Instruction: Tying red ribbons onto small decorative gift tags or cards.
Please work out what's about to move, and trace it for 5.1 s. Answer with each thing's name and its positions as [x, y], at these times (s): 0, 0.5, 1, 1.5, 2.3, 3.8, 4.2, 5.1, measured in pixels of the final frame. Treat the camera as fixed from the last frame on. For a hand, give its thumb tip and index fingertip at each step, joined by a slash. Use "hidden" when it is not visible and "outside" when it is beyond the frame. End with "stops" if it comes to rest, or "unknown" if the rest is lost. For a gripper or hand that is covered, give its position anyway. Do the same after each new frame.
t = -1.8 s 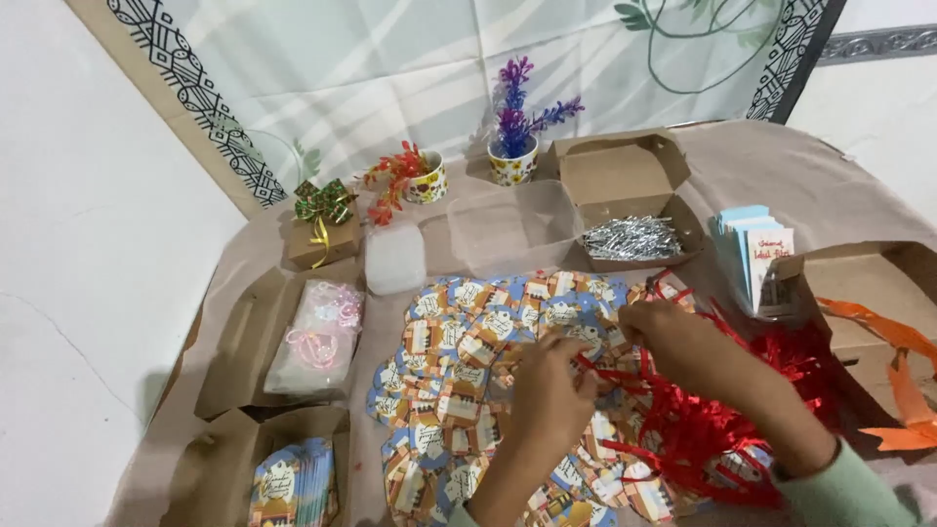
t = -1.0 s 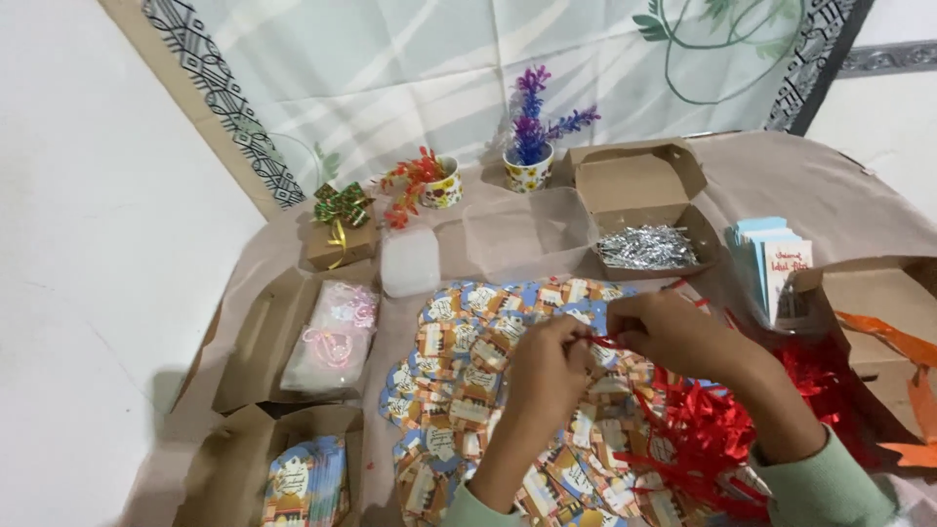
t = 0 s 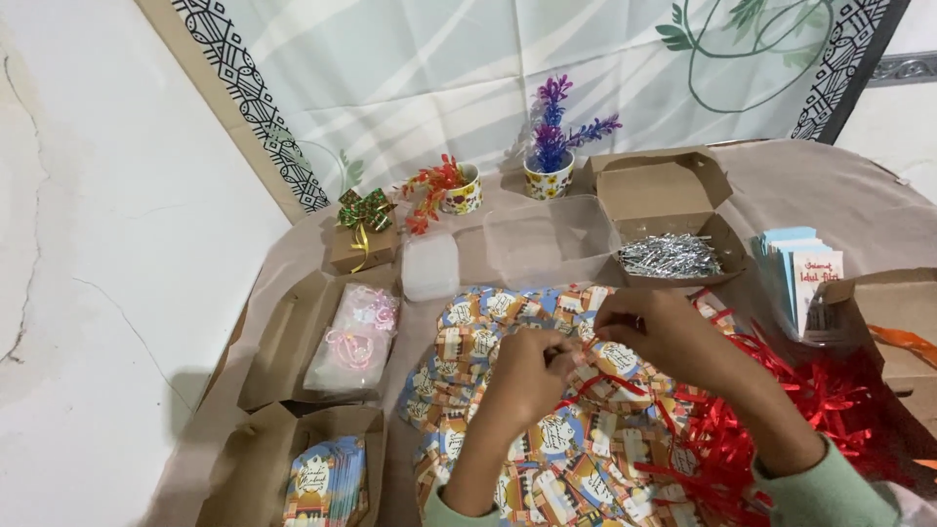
short red ribbon strip: [584, 347] [572, 326] [571, 321] [574, 300] [571, 304] [586, 304] [592, 305] [609, 380]
left hand: [575, 352]/[580, 358] [535, 314]/[539, 322] [521, 295]/[530, 310] [541, 295]/[553, 302] [567, 315]/[571, 306] [581, 311]/[579, 300] [585, 311]/[582, 303] [591, 377]/[599, 384]
right hand: [604, 328]/[591, 327] [608, 339]/[610, 350] [606, 326]/[610, 333] [597, 309]/[590, 302] [583, 313]/[575, 304] [584, 309]/[582, 304] [594, 314]/[593, 308] [764, 389]/[740, 345]

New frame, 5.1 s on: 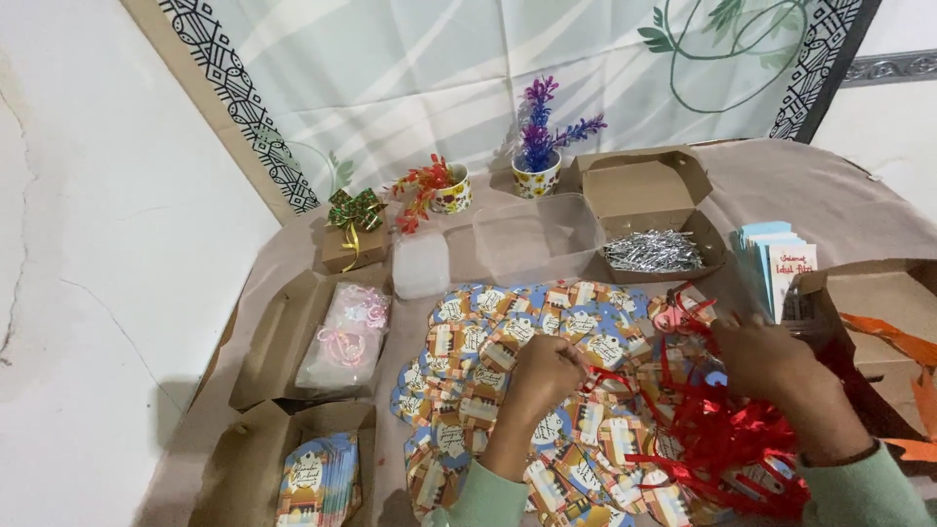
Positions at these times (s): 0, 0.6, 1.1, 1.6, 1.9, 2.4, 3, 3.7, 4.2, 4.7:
short red ribbon strip: [597, 373] [507, 314] [439, 303] [451, 313] [446, 312] [441, 304] [468, 275] [486, 267] [474, 286] [474, 284]
tangled bunch of red ribbon: [728, 422] [596, 364] [533, 356] [579, 371] [554, 361] [476, 361] [500, 355] stops
left hand: [579, 371]/[588, 378] [497, 333]/[509, 326] [433, 324]/[447, 318] [440, 320]/[452, 319] [441, 320]/[451, 317] [429, 308]/[434, 302] [463, 285]/[462, 277] [486, 273]/[479, 265] [461, 270]/[455, 263] [439, 268]/[436, 263]
right hand: [746, 380]/[723, 338] [554, 319]/[550, 312] [623, 402]/[598, 344] [697, 443]/[690, 401] [676, 347]/[649, 349] [479, 346]/[445, 316] [494, 300]/[485, 264] [490, 318]/[491, 295] [489, 316]/[486, 319] [503, 300]/[508, 308]

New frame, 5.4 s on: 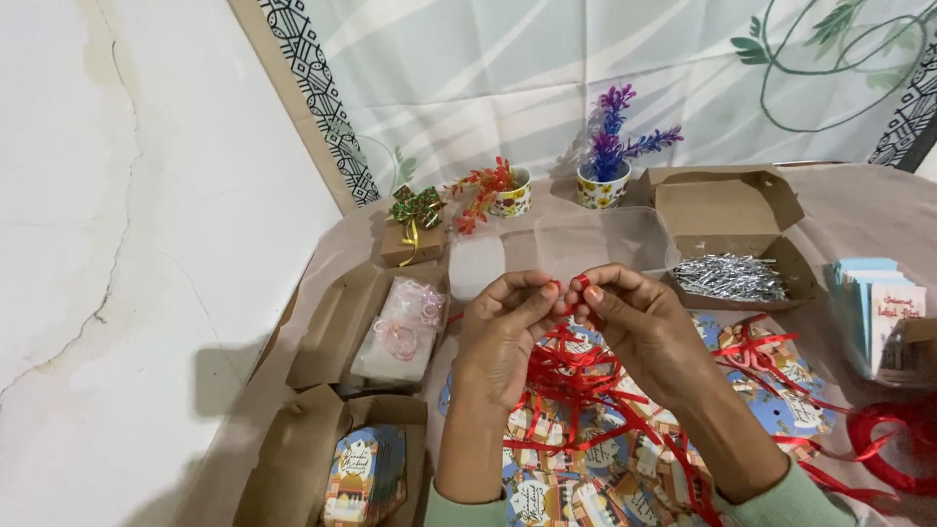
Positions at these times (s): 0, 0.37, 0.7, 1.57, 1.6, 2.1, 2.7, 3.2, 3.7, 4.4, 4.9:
short red ribbon strip: [568, 287] [566, 283] [567, 292] [564, 298] [564, 298] [580, 302] [565, 312] [582, 302] [589, 298] [590, 304] [597, 304]
left hand: [555, 289]/[547, 279] [555, 296]/[546, 282] [564, 301]/[548, 286] [569, 308]/[554, 292] [571, 309]/[556, 291] [583, 306]/[575, 293] [562, 307]/[554, 294] [579, 304]/[572, 293] [575, 306]/[578, 297] [583, 312]/[586, 301] [590, 308]/[588, 298]
right hand: [593, 288]/[581, 286] [579, 300]/[573, 288] [578, 305]/[568, 291] [577, 310]/[566, 299] [577, 310]/[566, 298] [580, 316]/[573, 298] [581, 313]/[561, 303] [580, 313]/[574, 295] [583, 306]/[581, 296] [597, 294]/[602, 281] [612, 290]/[622, 272]

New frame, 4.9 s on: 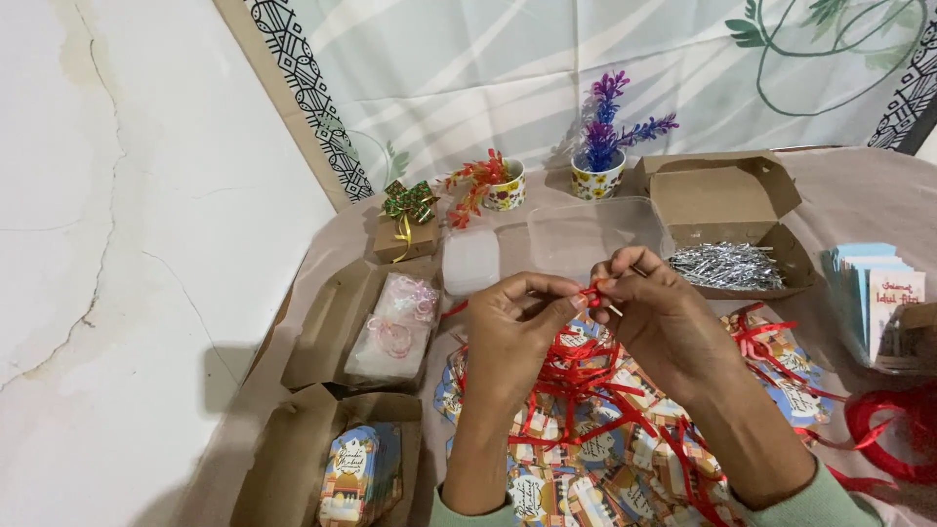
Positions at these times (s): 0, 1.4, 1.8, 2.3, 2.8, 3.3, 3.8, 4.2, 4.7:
short red ribbon strip: [590, 297] [569, 287] [595, 296] [592, 287] [572, 292] [603, 310] [599, 334] [599, 352] [591, 302]
left hand: [582, 301]/[580, 291] [551, 299]/[553, 289] [508, 285]/[512, 257] [563, 314]/[596, 318] [545, 274]/[568, 307] [569, 301]/[579, 318] [559, 338]/[563, 346] [571, 352]/[570, 360] [544, 275]/[558, 292]
right hand: [605, 283]/[615, 264] [605, 292]/[591, 279] [642, 277]/[624, 285] [648, 273]/[619, 270] [612, 295]/[582, 307] [596, 294]/[568, 297] [640, 317]/[625, 327] [627, 340]/[631, 358] [617, 298]/[618, 310]

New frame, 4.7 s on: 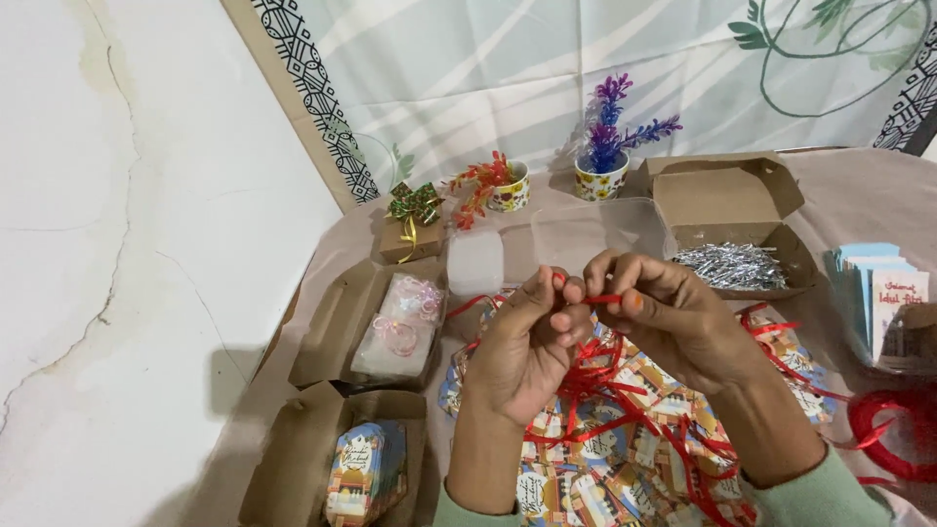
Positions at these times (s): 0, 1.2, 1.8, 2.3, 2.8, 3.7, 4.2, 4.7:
short red ribbon strip: [591, 299] [573, 268] [581, 272] [576, 282] [574, 289] [566, 307] [573, 306] [580, 297]
left hand: [545, 273]/[559, 289] [564, 274]/[559, 262] [570, 276]/[565, 267] [569, 287]/[566, 278] [588, 311]/[574, 281] [560, 303]/[563, 299] [571, 310]/[565, 296] [583, 300]/[577, 283]
right hand: [617, 295]/[619, 307] [594, 283]/[583, 266] [598, 282]/[602, 260] [582, 292]/[574, 276] [587, 296]/[577, 280] [576, 314]/[565, 303] [584, 316]/[570, 301] [586, 303]/[583, 291]

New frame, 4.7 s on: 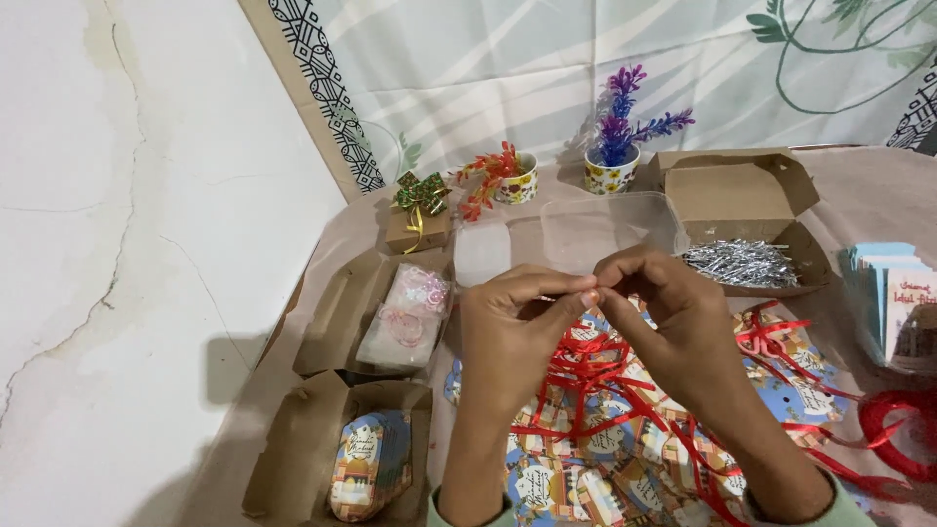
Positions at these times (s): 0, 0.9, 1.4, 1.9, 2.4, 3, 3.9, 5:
short red ribbon strip: [594, 290] [600, 286] [612, 293] [619, 290] [621, 283] [622, 283] [595, 294] [584, 271]
left hand: [599, 293]/[594, 276] [600, 290]/[599, 277] [606, 296]/[610, 280] [613, 297]/[613, 284] [600, 291]/[599, 281] [597, 283]/[596, 282] [613, 296]/[594, 253] [604, 291]/[577, 236]
right hand: [600, 297]/[597, 285] [611, 293]/[614, 283] [623, 289]/[622, 284] [629, 288]/[623, 280] [641, 275]/[645, 267] [637, 273]/[640, 266] [619, 277]/[619, 275] [613, 287]/[609, 275]

